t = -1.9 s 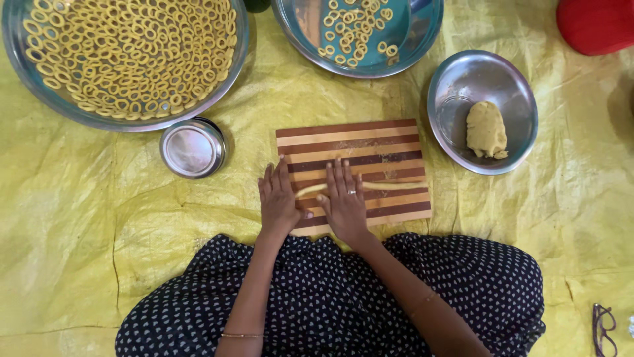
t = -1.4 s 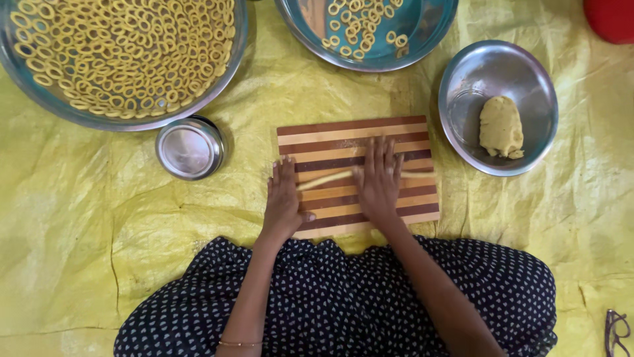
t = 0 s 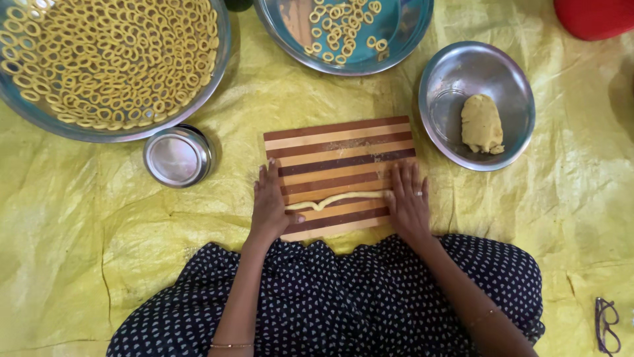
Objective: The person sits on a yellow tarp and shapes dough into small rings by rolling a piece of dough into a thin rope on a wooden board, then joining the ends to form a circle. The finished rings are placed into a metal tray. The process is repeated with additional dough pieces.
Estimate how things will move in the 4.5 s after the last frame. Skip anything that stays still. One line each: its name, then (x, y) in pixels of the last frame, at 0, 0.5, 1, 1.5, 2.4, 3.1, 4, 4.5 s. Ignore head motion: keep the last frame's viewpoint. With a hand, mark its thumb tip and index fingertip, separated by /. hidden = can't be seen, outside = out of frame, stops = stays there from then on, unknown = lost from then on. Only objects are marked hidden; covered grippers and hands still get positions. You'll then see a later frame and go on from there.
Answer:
long dough rope: (347, 195) (345, 156) (346, 193) (352, 205) (355, 211) (327, 203) (321, 213) (321, 213)
short dough rope piece: hidden hidden hidden hidden hidden (460, 119) (446, 104) (446, 104)
left hand: (306, 221)/(275, 161) (306, 218)/(280, 157) (306, 219)/(284, 166) (304, 217)/(296, 193) (327, 218)/(312, 189) (324, 217)/(311, 189) (549, 327)/(563, 322) (499, 285)/(531, 273)
right hand: (388, 189)/(399, 162) (382, 106)/(396, 81) (379, 207)/(395, 179) (370, 203)/(371, 188) (387, 201)/(382, 191) (479, 161)/(488, 141) (450, 151)/(453, 140) (444, 151)/(453, 135)

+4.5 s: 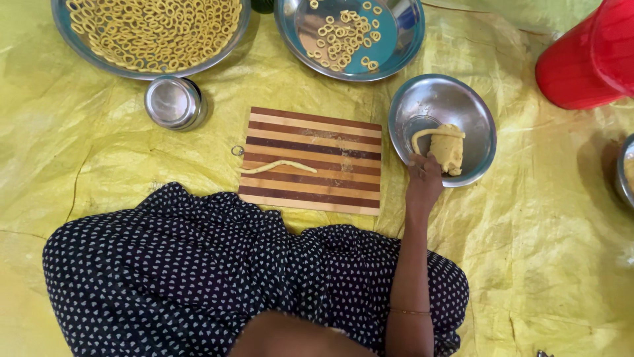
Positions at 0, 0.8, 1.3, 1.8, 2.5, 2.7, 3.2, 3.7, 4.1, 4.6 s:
long dough rope: (278, 163) (286, 160) (320, 158) (327, 133) (335, 149) (334, 126) (317, 161) (313, 138) (306, 171) (313, 153)
left hand: (421, 264)/(446, 250) (281, 173)/(279, 164) (321, 182)/(311, 155) (335, 108)/(311, 84) (337, 145)/(320, 120) (340, 104)/(317, 81) (317, 191)/(303, 161) (317, 113)/(296, 89) (306, 181)/(291, 151) (320, 137)/(301, 110)
right hand: (412, 164)/(423, 153) (404, 167)/(409, 155) (409, 161)/(414, 150) (392, 156)/(387, 144) (345, 166)/(360, 149) (347, 164)/(360, 148) (354, 162)/(361, 150) (353, 159)/(359, 149) (349, 163)/(354, 151) (350, 173)/(365, 157)

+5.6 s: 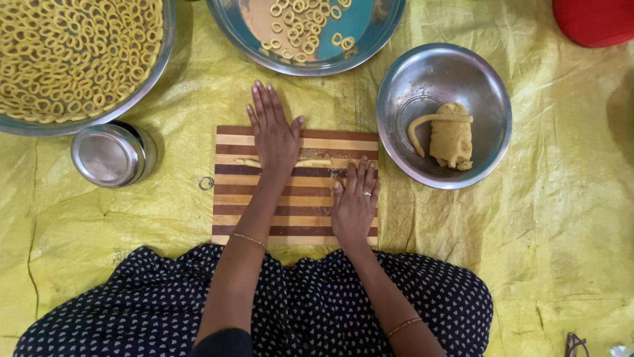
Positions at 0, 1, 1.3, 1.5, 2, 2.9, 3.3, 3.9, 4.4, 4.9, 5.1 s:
long dough rope: (300, 163) (283, 170) (278, 204) (280, 227) (284, 187) (282, 195) (266, 213) (267, 208) (273, 181) (286, 224) (284, 218)
left hand: (302, 111)/(268, 87) (337, 119)/(306, 93) (347, 207)/(324, 170) (341, 236)/(324, 201) (347, 138)/(323, 109) (352, 162)/(330, 133) (320, 194)/(294, 162) (325, 187)/(298, 154) (323, 130)/(293, 97) (281, 216)/(257, 179) (259, 186)/(226, 154)
right hand: (337, 181)/(352, 161) (352, 173)/(374, 153) (357, 172)/(377, 154) (363, 172)/(379, 157) stops

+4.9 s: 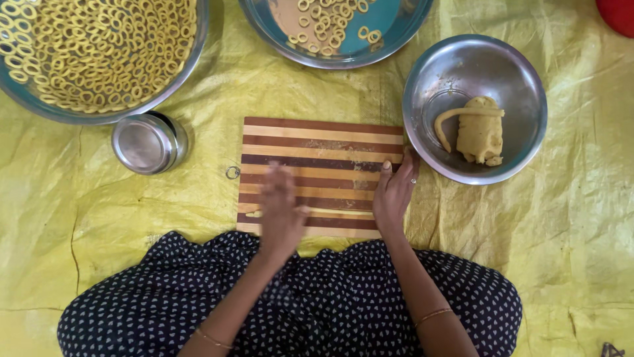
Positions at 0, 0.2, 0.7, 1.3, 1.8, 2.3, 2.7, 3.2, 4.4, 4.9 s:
long dough rope: (311, 210) (309, 205) (305, 213) (309, 206) (306, 202) (307, 216) (300, 192) (303, 216) (324, 171) (324, 206)
striped wooden board: (321, 178) (322, 176) (311, 191) (311, 191) (308, 192) (310, 191) (314, 171) (308, 185) (329, 170) (328, 175)
left hand: (306, 202)/(283, 166) (285, 173)/(254, 141) (282, 188)/(255, 150) (297, 184)/(275, 150) (285, 176)/(257, 145) (292, 202)/(254, 165) (289, 155)/(265, 128) (276, 183)/(256, 151) (314, 104)/(286, 71) (284, 188)/(265, 159)
right hand: (387, 162)/(407, 149) (386, 160)/(407, 147) (379, 163)/(400, 147) (364, 166)/(377, 143) (369, 162)/(387, 142) (360, 168)/(373, 145) (366, 161)/(383, 142) (360, 161)/(372, 139) (386, 157)/(403, 139) (384, 158)/(401, 139)

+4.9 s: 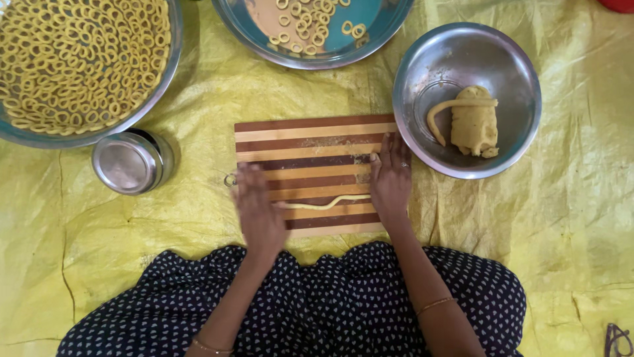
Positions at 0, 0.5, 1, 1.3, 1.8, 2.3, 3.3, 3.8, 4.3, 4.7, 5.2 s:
long dough rope: (317, 207) (314, 192) (316, 221) (320, 165) (320, 202) (322, 176) (314, 195) (310, 182) (312, 201) (310, 163) (325, 216)
striped wooden board: (320, 176) (320, 175) (320, 176) (318, 176) (317, 177) (314, 181) (317, 177) (313, 177) (311, 183) stops
left hand: (276, 192)/(255, 164) (308, 124)/(276, 100) (302, 197)/(271, 166) (301, 104)/(264, 83) (316, 194)/(286, 165) (322, 133)/(287, 108) (296, 177)/(273, 143) (286, 112)/(250, 85) (308, 203)/(279, 165) (314, 116)/(283, 81) (337, 217)/(315, 181)
right hand: (374, 155)/(390, 134) (375, 155)/(389, 134) (372, 154)/(388, 134) (373, 155)/(388, 134) (371, 156)/(385, 135) (369, 155)/(382, 134) (368, 157)/(384, 136) (367, 157)/(382, 135) (363, 159)/(373, 136) stops

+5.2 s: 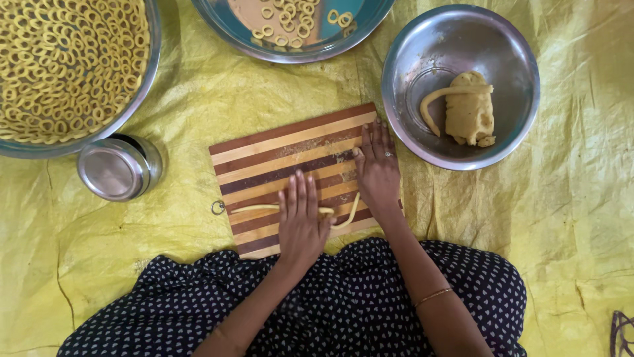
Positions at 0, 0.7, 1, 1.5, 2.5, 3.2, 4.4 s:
long dough rope: (322, 210) (288, 207) (292, 175) (300, 188) (299, 195) (296, 201) (301, 188)
striped wooden board: (306, 179) (303, 179) (303, 180) (304, 179) (308, 186) (309, 210) (309, 210)
left hand: (334, 212)/(310, 174) (345, 191)/(315, 160) (332, 118)/(293, 98) (352, 151)/(320, 123) (228, 199)/(204, 194) (255, 208)/(227, 190) (347, 229)/(336, 195)
right hand: (356, 151)/(368, 126) (353, 149)/(365, 124) (353, 150)/(365, 126) (355, 150)/(364, 124) (348, 151)/(360, 125) (345, 194)/(351, 180) (374, 206)/(377, 190)

